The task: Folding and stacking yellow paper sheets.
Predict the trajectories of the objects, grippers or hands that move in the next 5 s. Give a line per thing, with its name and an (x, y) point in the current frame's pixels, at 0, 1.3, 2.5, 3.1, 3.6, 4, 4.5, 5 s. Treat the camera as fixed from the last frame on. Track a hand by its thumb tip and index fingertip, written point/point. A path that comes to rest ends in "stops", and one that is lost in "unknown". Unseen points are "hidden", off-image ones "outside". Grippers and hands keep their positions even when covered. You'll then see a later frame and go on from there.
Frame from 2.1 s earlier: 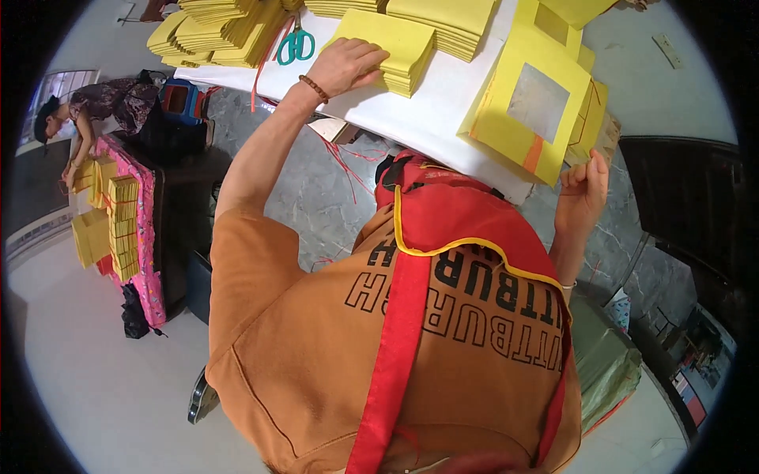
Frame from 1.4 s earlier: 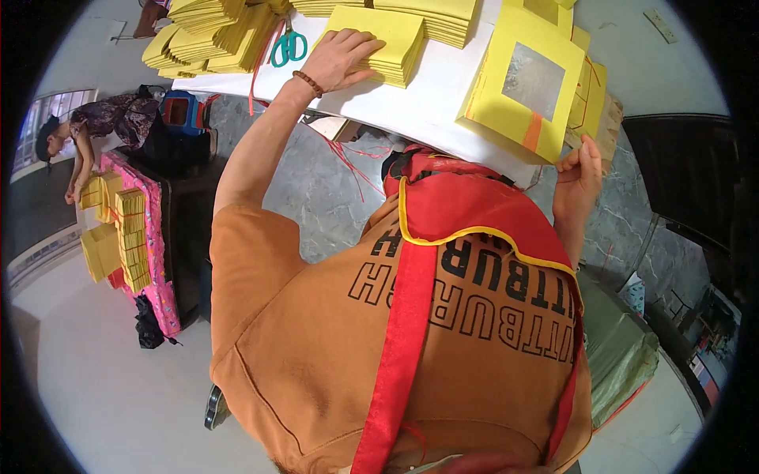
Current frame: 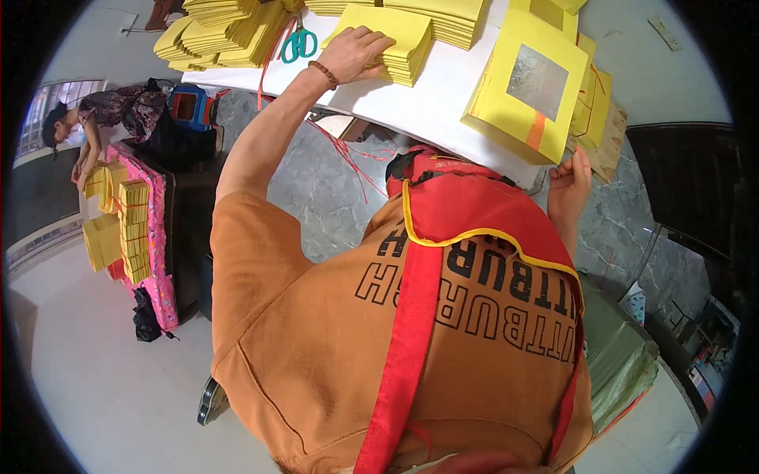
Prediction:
stack of folded yellow paper: (384, 41) (384, 41) (385, 51) (351, 37) hidden hidden hidden hidden
left hand: (379, 63)/(390, 40) (457, 65)/(458, 54) (361, 47)/(357, 54) (317, 50)/(329, 31) unknown
right hand: (579, 154)/(575, 145) (591, 132)/(583, 120) (399, 71)/(412, 53) (373, 54)/(450, 26) unknown

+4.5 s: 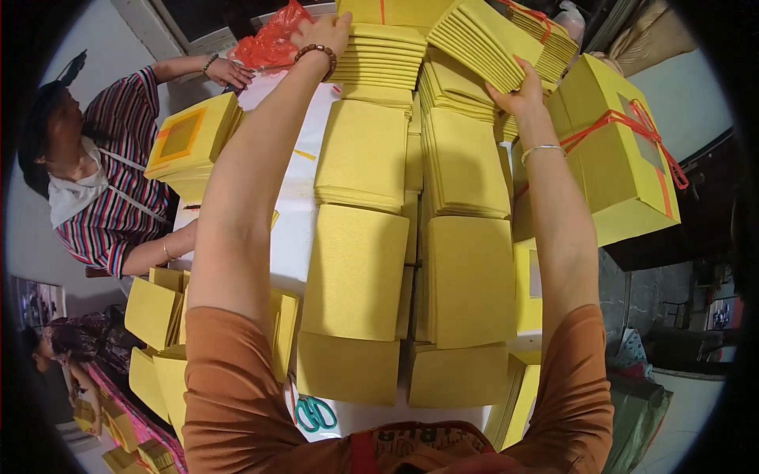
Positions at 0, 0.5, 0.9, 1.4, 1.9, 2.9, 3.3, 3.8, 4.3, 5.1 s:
stack of folded yellow paper: (485, 44) (504, 51) (496, 61) (487, 58) (467, 49) (466, 61) (458, 61) stops
left hand: (348, 9)/(331, 12) (462, 70)/(437, 78) (454, 72)/(445, 86) (448, 78)/(445, 85) (453, 89)/(447, 96) (380, 73)/(390, 23) (373, 79)/(385, 31) (375, 64)/(383, 16) (387, 59)/(379, 24) (544, 425)/(561, 412)
right hand: (515, 55)/(505, 52) (534, 62)/(522, 60) (529, 76)/(513, 73) (522, 72)/(512, 69) (500, 49)/(499, 52) (494, 56)/(499, 56) (453, 52)/(453, 49) (438, 38)/(435, 34) (563, 95)/(509, 38) unknown

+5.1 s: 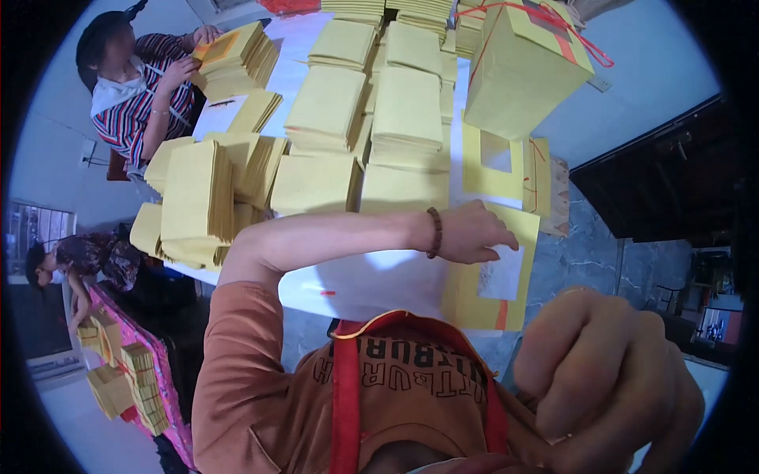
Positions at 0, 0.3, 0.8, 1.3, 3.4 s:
yellow sheet with silver foil square: (497, 273) (497, 273) (497, 273) (497, 273) (489, 259)
left hand: (491, 256)/(509, 247) (472, 230)/(480, 218) (445, 256)/(441, 241) (445, 256)/(443, 236) (467, 308)/(478, 274)

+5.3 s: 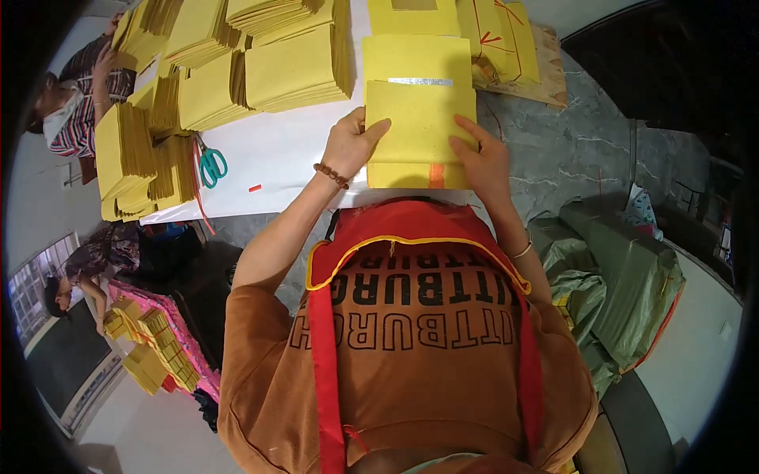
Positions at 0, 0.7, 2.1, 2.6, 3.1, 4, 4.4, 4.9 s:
yellow sheet with silver foil square: (420, 122) (421, 122) (370, 137) (310, 153) stops
yellow sheet with silver foil square: hidden hidden (410, 122) (410, 122) (410, 122) (419, 113) stops
left hand: (386, 123)/(381, 121) (437, 161)/(439, 115) (351, 163)/(350, 129) (331, 180)/(323, 152) (332, 172)/(327, 150) (401, 158)/(398, 153) (401, 156)/(398, 151) (389, 166)/(401, 140)
right hand: (454, 140)/(457, 119) (441, 171)/(451, 137) (513, 137)/(507, 119) (497, 137)/(492, 122) (461, 151)/(459, 140) (470, 133)/(456, 133) (474, 130)/(458, 131) (458, 150)/(458, 135)

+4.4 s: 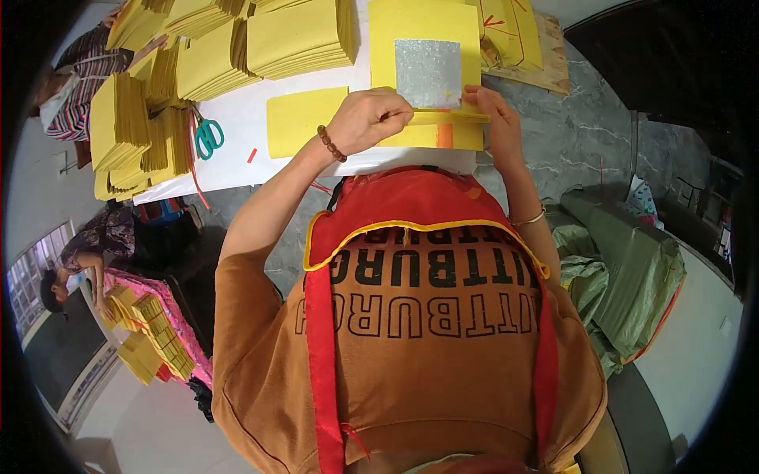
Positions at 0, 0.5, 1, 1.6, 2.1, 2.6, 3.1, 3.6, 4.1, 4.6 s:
yellow sheet with silver foil square: (426, 71) (427, 66) (428, 109) (425, 86) (426, 84) (426, 84) (423, 78) (417, 81) (293, 119) (309, 122)
left hand: (406, 117)/(402, 114) (394, 127)/(407, 100) (381, 143)/(398, 130) (385, 89)/(383, 98) (386, 84)/(375, 97) (445, 115)/(441, 72) (441, 119)/(440, 76) (447, 117)/(452, 88) (306, 138)/(311, 109) (327, 153)/(325, 120)
right hand: (481, 95)/(464, 96) (465, 116)/(464, 102) (463, 150)/(457, 135) (460, 113)/(463, 88) (460, 105)/(462, 86) (460, 105)/(462, 86) (439, 159)/(451, 116) (505, 111)/(502, 83) (526, 99)/(510, 80) (498, 106)/(488, 94)

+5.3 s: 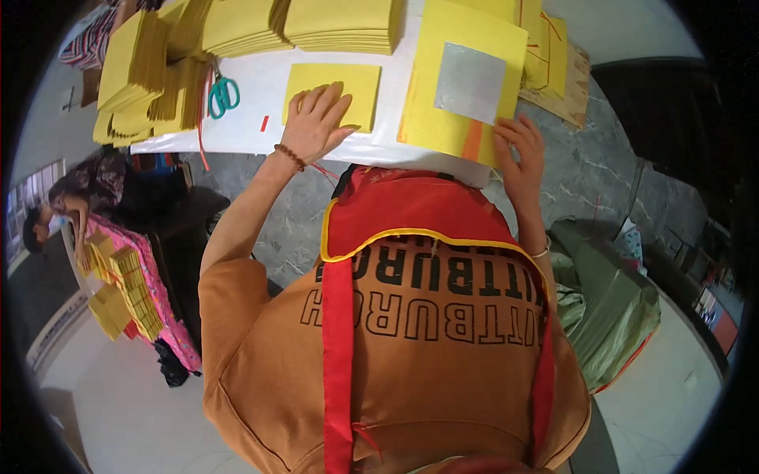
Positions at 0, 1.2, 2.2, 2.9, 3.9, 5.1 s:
yellow sheet with silver foil square: (466, 83) (467, 82) (463, 123) (463, 94) stops
left hand: (352, 129)/(353, 96) (443, 128)/(441, 125) (404, 141)/(425, 135) (423, 77)/(400, 91) (470, 108)/(476, 78) (460, 122)/(480, 91)
right hand: (500, 139)/(501, 127) (503, 128)/(491, 126) (486, 163)/(485, 148) (490, 118)/(502, 96) (490, 111)/(502, 92) (551, 121)/(535, 105)

